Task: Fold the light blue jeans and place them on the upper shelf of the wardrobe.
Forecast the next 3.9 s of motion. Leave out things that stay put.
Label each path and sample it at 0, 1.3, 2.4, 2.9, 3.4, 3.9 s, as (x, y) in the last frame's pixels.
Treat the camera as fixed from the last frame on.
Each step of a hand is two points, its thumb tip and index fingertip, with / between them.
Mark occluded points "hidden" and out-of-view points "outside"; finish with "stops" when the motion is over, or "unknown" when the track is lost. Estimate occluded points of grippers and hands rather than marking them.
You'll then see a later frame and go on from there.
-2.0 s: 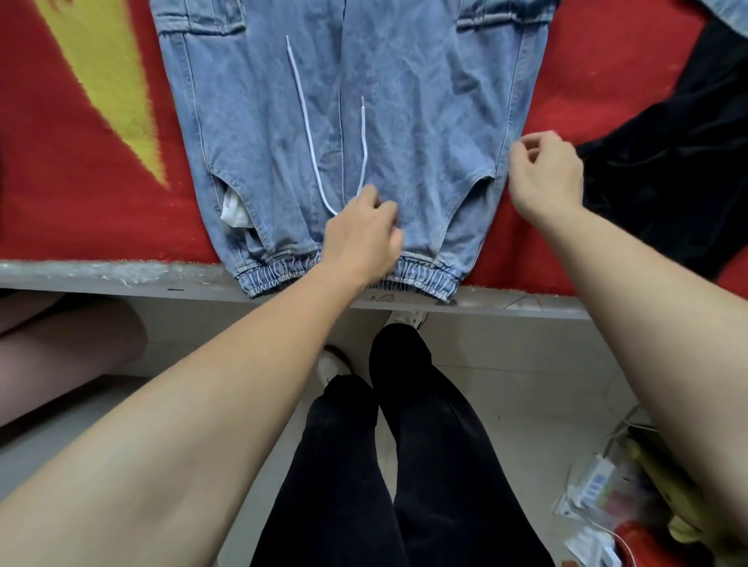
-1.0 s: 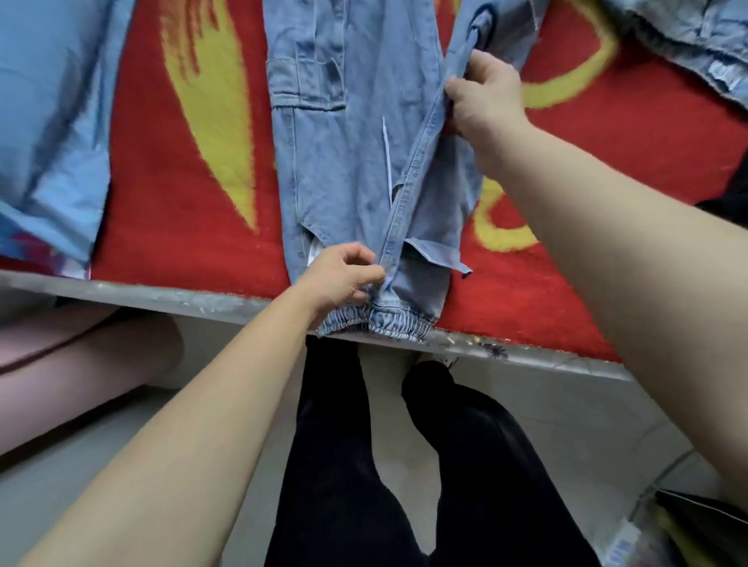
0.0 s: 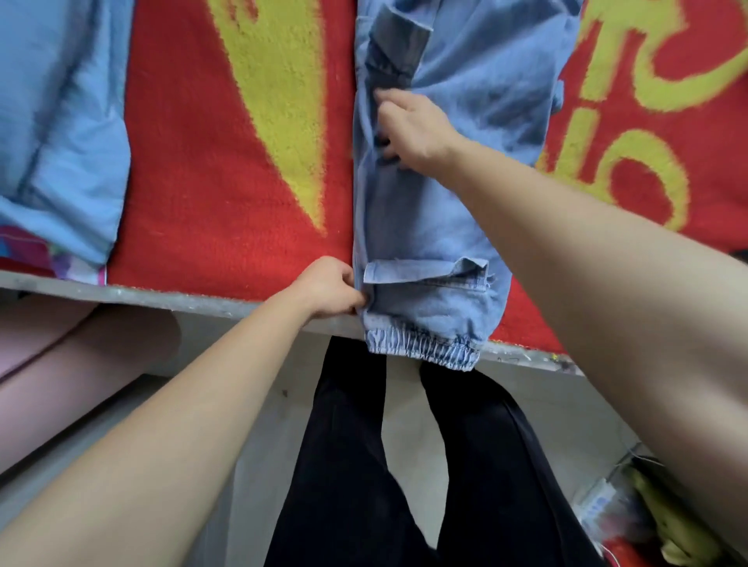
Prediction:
light blue cargo jeans with drawstring: (438, 175) (464, 22) outside outside outside outside
left hand: (361, 302)/(351, 302) (415, 1)/outside outside outside outside outside
right hand: (387, 110)/(375, 116) outside outside outside outside outside

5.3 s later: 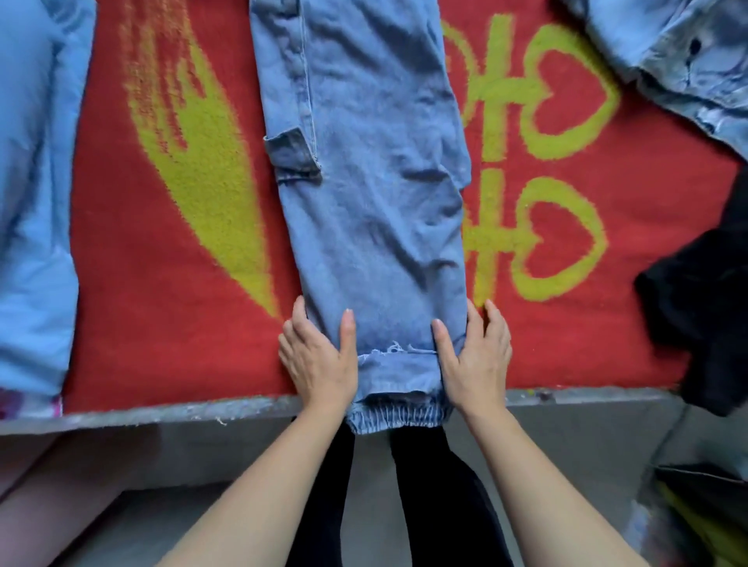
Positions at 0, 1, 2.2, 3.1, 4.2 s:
light blue cargo jeans with drawstring: (374, 187) (425, 310) (388, 203) (388, 194) (416, 317)
left hand: (346, 312)/(300, 305) (416, 527)/(399, 531) (359, 271)/(324, 262) (413, 333)/(384, 286) (385, 525)/(399, 464)
right hand: (439, 323)/(467, 306) (521, 495)/(529, 513) (454, 266)/(476, 245) (439, 351)/(449, 274) (508, 507)/(494, 481)

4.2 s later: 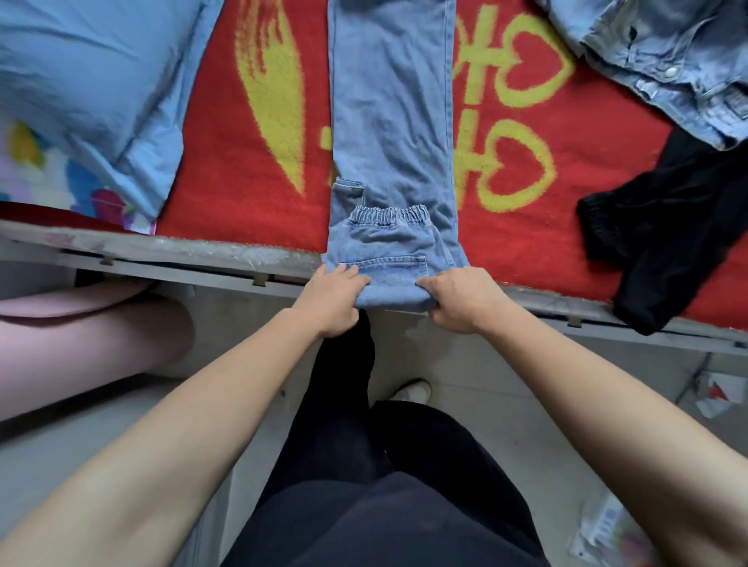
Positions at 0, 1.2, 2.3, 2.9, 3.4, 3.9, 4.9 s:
light blue cargo jeans with drawstring: (394, 187) (388, 128) (389, 131) (389, 174) (382, 128) (382, 136) (384, 141)
left hand: (348, 305)/(366, 279) (360, 138)/(356, 115) (349, 205)/(370, 153) (342, 216)/(360, 192) (341, 98)/(323, 71) (361, 122)/(348, 91) (349, 137)/(355, 139)
right hand: (433, 306)/(429, 295) (425, 137)/(435, 109) (416, 205)/(405, 155) (428, 201)/(412, 185) (419, 108)/(433, 77) (403, 133)/(415, 104) (408, 142)/(411, 139)

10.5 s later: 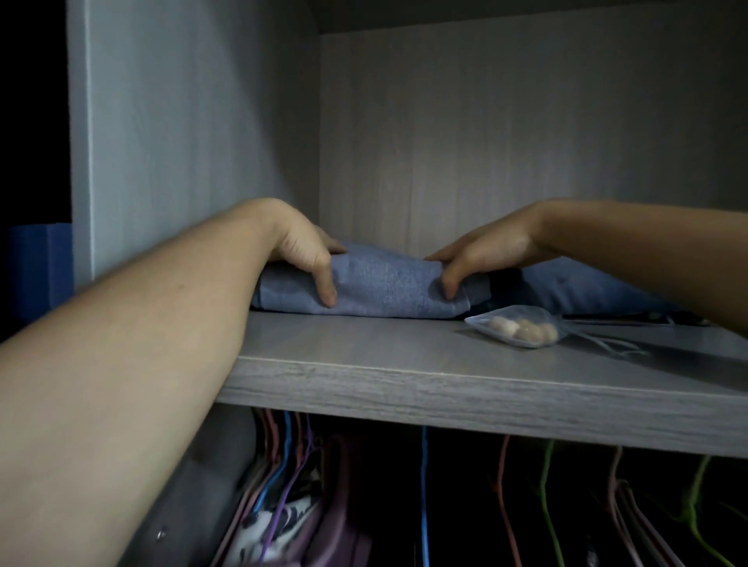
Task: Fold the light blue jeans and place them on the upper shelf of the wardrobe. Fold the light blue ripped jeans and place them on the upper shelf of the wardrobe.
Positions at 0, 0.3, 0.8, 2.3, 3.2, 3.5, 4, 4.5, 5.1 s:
light blue cargo jeans with drawstring: (372, 284) (373, 281) (403, 296) hidden hidden hidden hidden hidden hidden
left hand: (330, 310)/(345, 261) (313, 290)/(326, 272) (410, 181)/(394, 103) unknown
right hand: (442, 301)/(430, 291) (432, 296)/(429, 260) (572, 213)/(583, 144) unknown

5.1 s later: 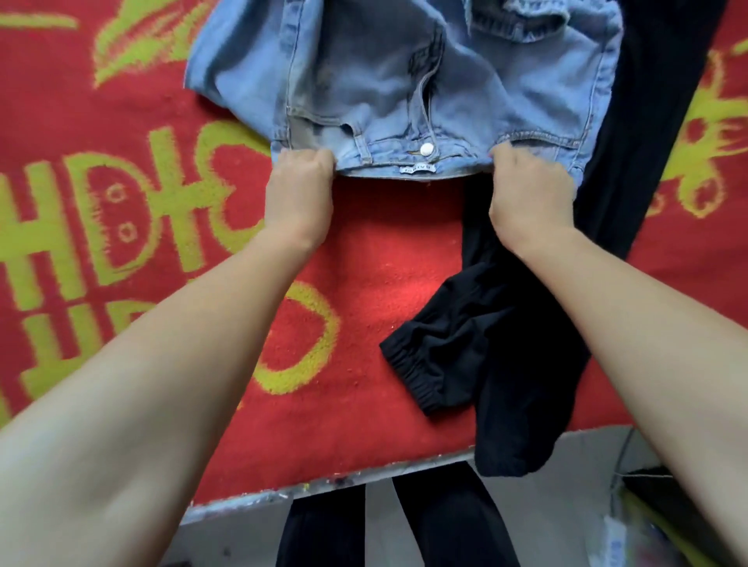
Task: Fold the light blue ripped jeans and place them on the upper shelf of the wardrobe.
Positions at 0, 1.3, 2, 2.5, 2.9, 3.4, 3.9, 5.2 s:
light blue ripped jeans: (409, 82) hidden hidden hidden hidden hidden hidden (115, 340)

